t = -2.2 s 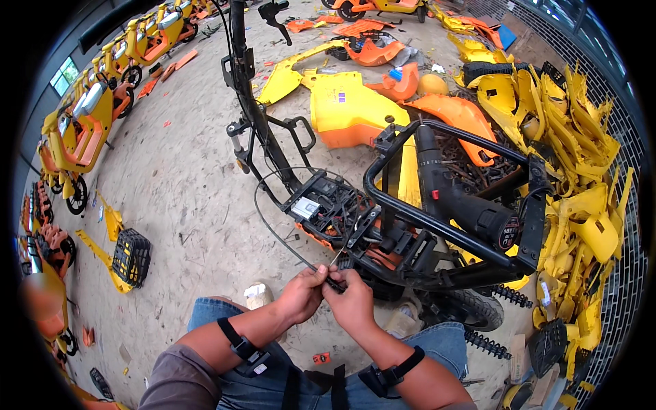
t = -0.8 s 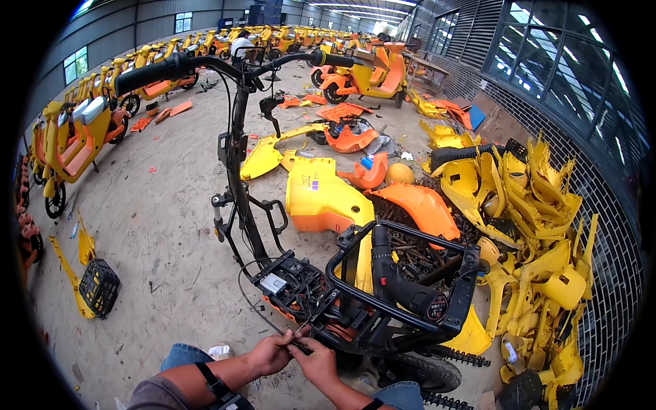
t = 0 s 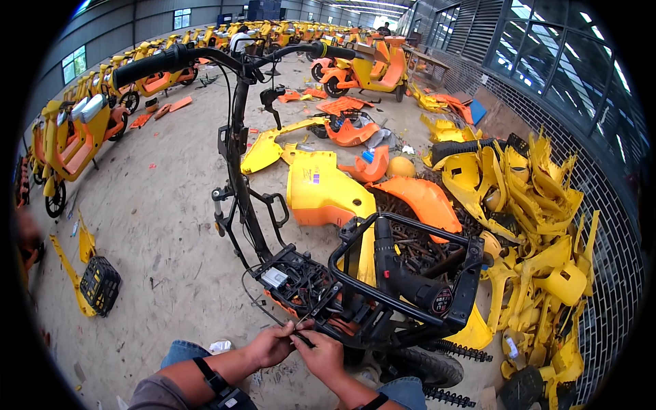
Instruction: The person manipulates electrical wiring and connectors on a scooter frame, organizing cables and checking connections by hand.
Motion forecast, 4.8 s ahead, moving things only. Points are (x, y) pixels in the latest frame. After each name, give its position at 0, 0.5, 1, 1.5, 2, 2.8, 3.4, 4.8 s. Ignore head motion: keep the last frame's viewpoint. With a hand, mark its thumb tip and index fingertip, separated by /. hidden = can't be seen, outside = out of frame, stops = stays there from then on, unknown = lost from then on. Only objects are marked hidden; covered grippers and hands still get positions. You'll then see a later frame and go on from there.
long black control cable: (244, 274) (248, 271) (247, 261) (234, 196) (240, 185) (280, 120) (345, 98) (358, 101)
left hand: (291, 321)/(308, 325) (291, 317)/(305, 323) (289, 312)/(301, 315) (276, 301)/(284, 301) (278, 306)/(284, 308) (273, 330)/(280, 328) (285, 331)/(286, 329) (295, 354)/(301, 356)
right hand: (295, 338)/(302, 331) (297, 336)/(302, 330) (297, 336)/(303, 328) (295, 339)/(301, 330) (293, 349)/(298, 341) (294, 350)/(297, 337) (306, 344)/(305, 332) (312, 355)/(312, 335)

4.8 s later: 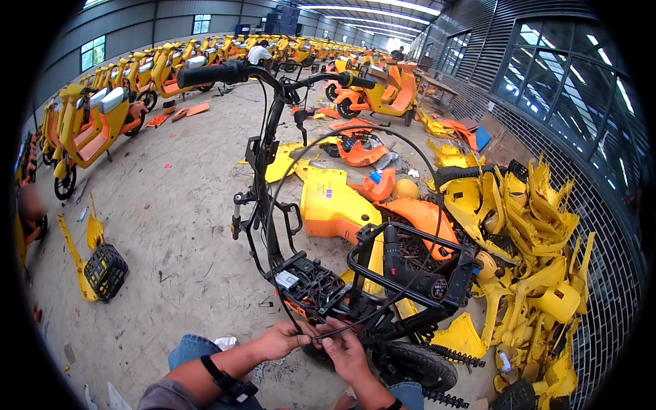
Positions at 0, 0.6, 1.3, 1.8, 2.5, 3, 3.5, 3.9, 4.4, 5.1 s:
long black control cable: (379, 128) (389, 136) (380, 140) (387, 141) (377, 145) (371, 152) (372, 149) (384, 157) (401, 167) (418, 194)
left hand: (310, 339)/(314, 342) (316, 340)/(320, 343) (317, 343)/(321, 347) (319, 341)/(322, 345) (316, 332)/(319, 334) (317, 335)/(321, 335) (317, 344)/(323, 332) (317, 343)/(324, 336) (318, 341)/(322, 337) (319, 349)/(321, 342)
right hand: (327, 338)/(327, 322) (334, 338)/(329, 336) (338, 340)/(335, 338) (337, 339)/(334, 336) (341, 338)/(337, 337) (335, 338)/(331, 336) (334, 338)/(331, 335) (334, 339)/(330, 335) (333, 340)/(330, 336) (321, 349)/(326, 346)

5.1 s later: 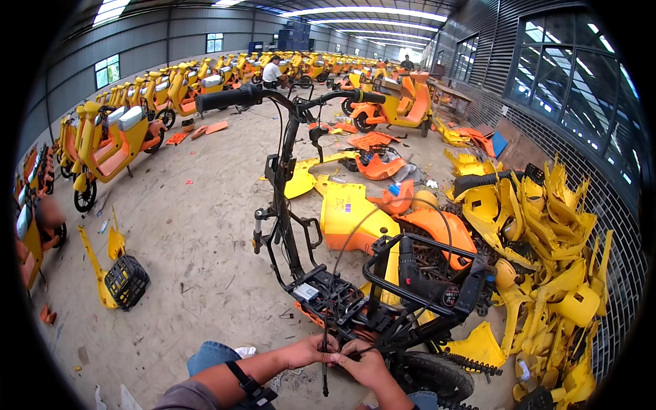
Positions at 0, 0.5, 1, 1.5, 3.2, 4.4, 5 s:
long black control cable: (430, 205) (483, 223) (480, 231) (494, 221) (479, 217) (478, 221) (490, 197)
left hand: (335, 357)/(338, 350) (330, 357)/(333, 348) (334, 352)/(332, 345) (333, 346)/(330, 340) (328, 346)/(326, 339) (333, 348)/(333, 349) (334, 346)/(334, 348)
right hand: (336, 357)/(341, 354) (324, 364)/(329, 354) (335, 351)/(337, 347) (337, 348)/(340, 348) (336, 345)/(328, 357) (343, 349)/(338, 363) (347, 352)/(343, 367)

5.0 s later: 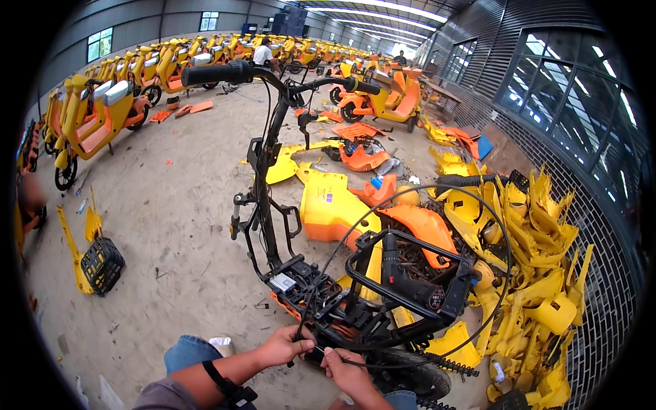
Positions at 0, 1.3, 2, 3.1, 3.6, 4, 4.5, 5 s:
long black control cable: (482, 202) (493, 204) (416, 172) (345, 169) (399, 180) (385, 173) (383, 174) (396, 182)
left hand: (314, 344)/(313, 345) (313, 328)/(317, 335) (309, 346)/(316, 331) (298, 305)/(299, 302) (306, 318)/(309, 308) (308, 319)/(309, 305) (310, 326)/(311, 312) (309, 331)/(311, 312)
right hand: (327, 351)/(324, 365) (325, 342)/(330, 349) (327, 352)/(328, 364) (321, 336)/(323, 346) (320, 334)/(323, 346) (321, 335)/(324, 343) (318, 338)/(322, 343) (314, 338)/(320, 345)

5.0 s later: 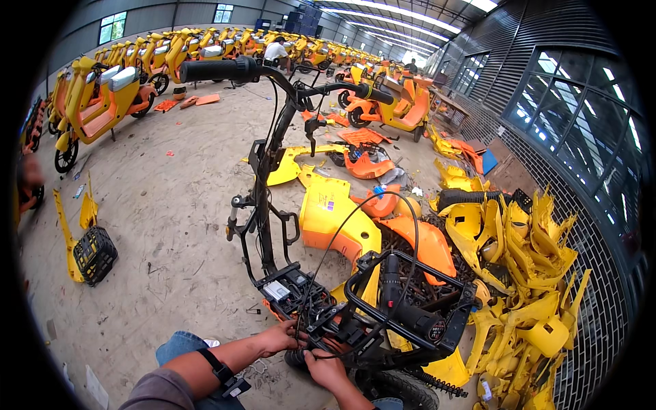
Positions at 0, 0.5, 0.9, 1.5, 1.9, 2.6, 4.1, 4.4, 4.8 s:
long black control cable: (403, 198) (396, 195) (409, 204) (398, 196) (394, 194) (397, 198) (408, 201) (402, 196) (321, 187)

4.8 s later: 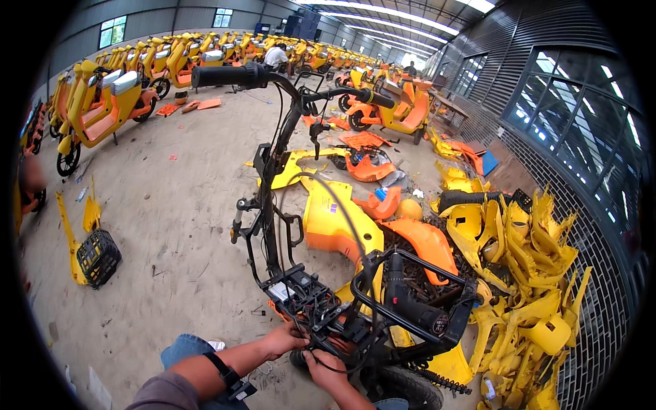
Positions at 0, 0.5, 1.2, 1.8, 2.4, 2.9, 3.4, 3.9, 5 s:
long black control cable: (326, 188) (290, 181) (285, 189) (347, 185) (355, 191) (376, 189) (394, 185) (366, 190) (423, 205)
right hand: (305, 353)/(313, 358) (299, 356)/(302, 363) (303, 355)/(300, 364) (307, 348)/(307, 356) (321, 339)/(312, 351) (320, 343)/(314, 352) (334, 335)/(325, 345) (318, 342)/(314, 354) (316, 341)/(316, 358)

